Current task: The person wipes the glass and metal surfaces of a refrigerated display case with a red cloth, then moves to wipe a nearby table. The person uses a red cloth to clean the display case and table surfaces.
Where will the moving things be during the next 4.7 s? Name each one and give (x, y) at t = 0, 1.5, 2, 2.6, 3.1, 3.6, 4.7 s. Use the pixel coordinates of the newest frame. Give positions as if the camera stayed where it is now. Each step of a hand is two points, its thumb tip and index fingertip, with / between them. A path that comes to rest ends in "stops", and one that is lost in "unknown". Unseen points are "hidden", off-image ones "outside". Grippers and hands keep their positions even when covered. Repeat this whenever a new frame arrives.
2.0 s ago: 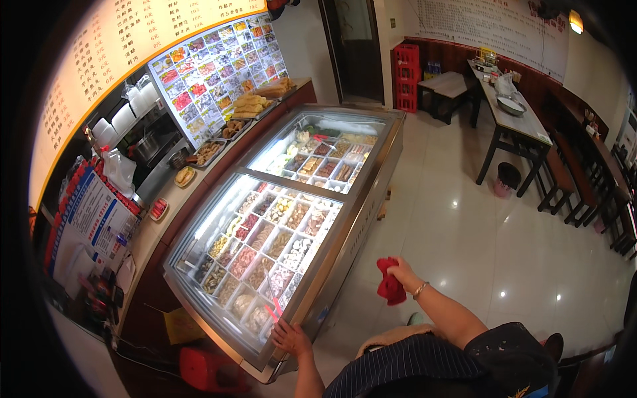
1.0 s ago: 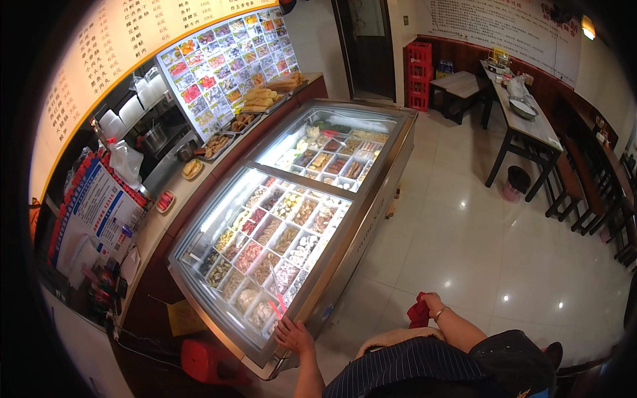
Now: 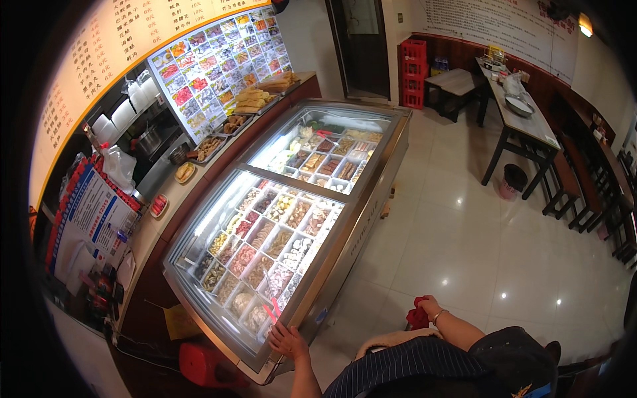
red cleaning cloth: (418, 314) (397, 335) (378, 315) (381, 199) (349, 258) (350, 278) (357, 236)
left hand: (290, 328)/(277, 322) (295, 329)/(279, 324) (331, 283)/(334, 265) (330, 284)/(331, 266) (324, 281)/(324, 265) (320, 277)/(323, 260) (320, 275)/(323, 257)
right hand: (417, 305)/(420, 297) (401, 327)/(400, 320) (382, 309)/(379, 301) (382, 195)/(384, 192) (340, 271)/(344, 259) (342, 282)/(348, 275) (348, 246)/(354, 232)

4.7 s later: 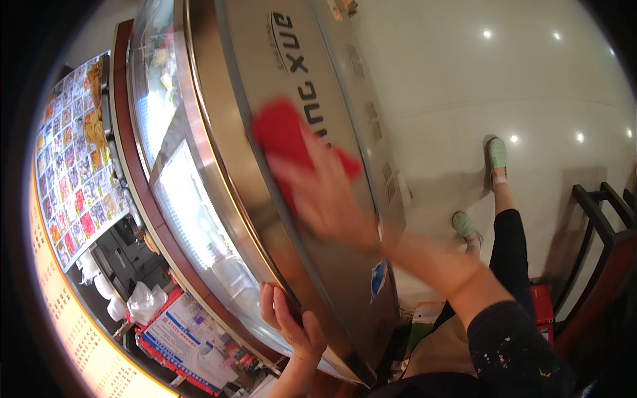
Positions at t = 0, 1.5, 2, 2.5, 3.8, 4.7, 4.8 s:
red cleaning cloth: (294, 149) (301, 318) (387, 378) (392, 332) (376, 340) (413, 295) (414, 296)
left hand: (300, 314)/(273, 288) (285, 340)/(270, 334) (409, 376)/(399, 363) (392, 340)/(395, 326) (380, 344)/(382, 337) (416, 299)/(416, 295) (419, 300)/(419, 297)
right hand: (300, 190)/(276, 160) (333, 340)/(312, 337) (397, 395)/(391, 391) (357, 373)/(347, 374) (336, 361)/(321, 346) (336, 356)/(324, 345) (336, 355)/(324, 345)

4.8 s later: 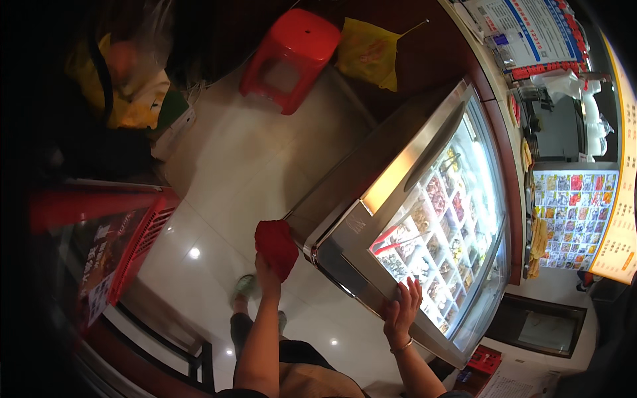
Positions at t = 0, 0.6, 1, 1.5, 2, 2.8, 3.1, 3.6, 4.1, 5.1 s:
red cleaning cloth: (276, 247) (284, 256) (356, 332) (380, 364) (439, 356) (436, 353) (439, 353) (421, 345) (438, 358) (382, 351)
left hand: (272, 253)/(266, 243) (293, 253)/(282, 238) (335, 328)/(335, 311) (398, 372)/(408, 363) (383, 372)/(384, 368) (370, 362)/(365, 358) (376, 357)/(372, 353) (371, 363)/(367, 358) (371, 360)/(366, 356) (382, 344)/(376, 342)
right hand: (394, 301)/(400, 284) (382, 296)/(393, 283) (386, 340)/(402, 332) (387, 365)/(384, 357) (439, 356)/(437, 356) (439, 351)/(438, 349) (442, 350)/(441, 352) (425, 344)/(417, 344) (442, 355)/(440, 358) (383, 358)/(383, 359)

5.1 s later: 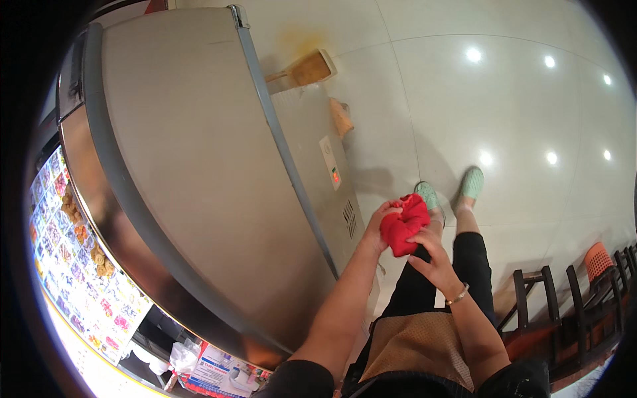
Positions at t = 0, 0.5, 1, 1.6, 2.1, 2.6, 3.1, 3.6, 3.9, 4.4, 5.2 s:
red cleaning cloth: (405, 225) (290, 94) (337, 249) (305, 179) (310, 166) (307, 89) (342, 188) (345, 260) (300, 135) (344, 268) (346, 237)
left hand: (395, 202)/(402, 195) (310, 105)/(307, 89) (342, 264)/(340, 254) (321, 198)/(317, 183) (320, 194)/(324, 181) (327, 97)/(326, 91) (353, 204)/(355, 192) (351, 272)/(351, 265) (320, 161)/(316, 150) (355, 281)/(352, 277) (357, 246)/(354, 241)
right hand: (414, 253)/(418, 232) (445, 239)/(446, 231) (447, 242)/(448, 235) stops

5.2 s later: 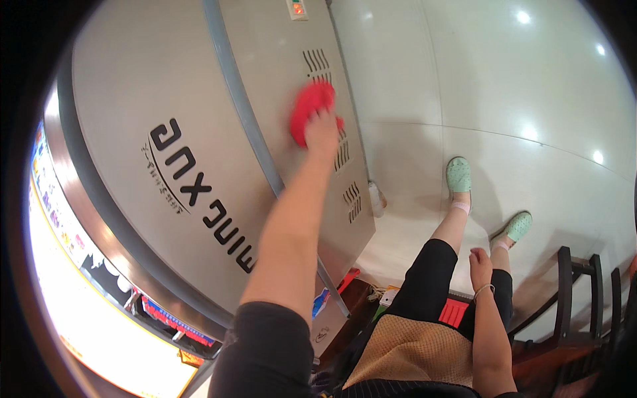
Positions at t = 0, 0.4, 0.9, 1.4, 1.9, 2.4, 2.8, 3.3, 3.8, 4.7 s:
red cleaning cloth: (313, 111) (323, 232) (140, 17) (305, 281) (209, 58) (323, 251) (307, 186) (328, 201) (349, 229) (351, 260)
left hand: (328, 128)/(326, 121) (328, 248)/(326, 243) (186, 44)/(184, 34) (315, 297)/(312, 288) (243, 101)/(234, 80) (326, 271)/(323, 269) (312, 210)/(309, 201) (334, 217)/(334, 205) (349, 244)/(350, 239) (355, 277)/(352, 271)
right hand: (472, 254)/(471, 248) (471, 253)/(470, 248) (468, 249)/(467, 243) (467, 251)/(467, 245) (468, 253)/(468, 247) (464, 253)/(464, 246) (466, 252)/(466, 245) (474, 258)/(473, 252) (470, 273)/(469, 266) (470, 272)/(470, 266)

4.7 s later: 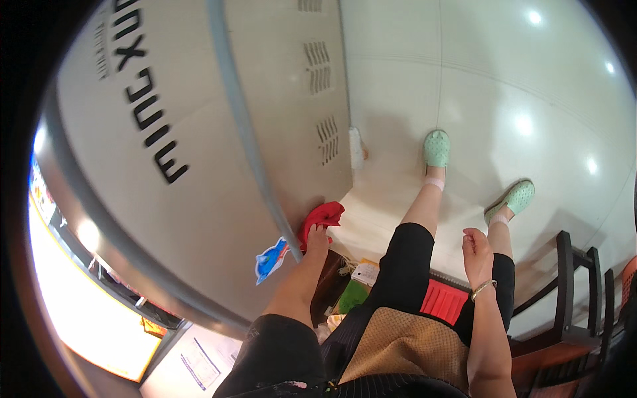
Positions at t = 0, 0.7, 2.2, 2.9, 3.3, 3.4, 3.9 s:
red cleaning cloth: (321, 220) outside (292, 249) (306, 272) (331, 254) (327, 229) (119, 150)
left hand: (324, 241)/(322, 234) outside (272, 253)/(274, 241) (286, 282)/(284, 271) (309, 259)/(313, 249) (302, 237)/(307, 225) (119, 207)/(120, 162)
right hand: (468, 240)/(467, 233) (490, 267)/(489, 262) (549, 282)/(545, 275) (555, 300)/(551, 295) (508, 316)/(505, 311) (506, 319)/(503, 315) (547, 318)/(544, 315)

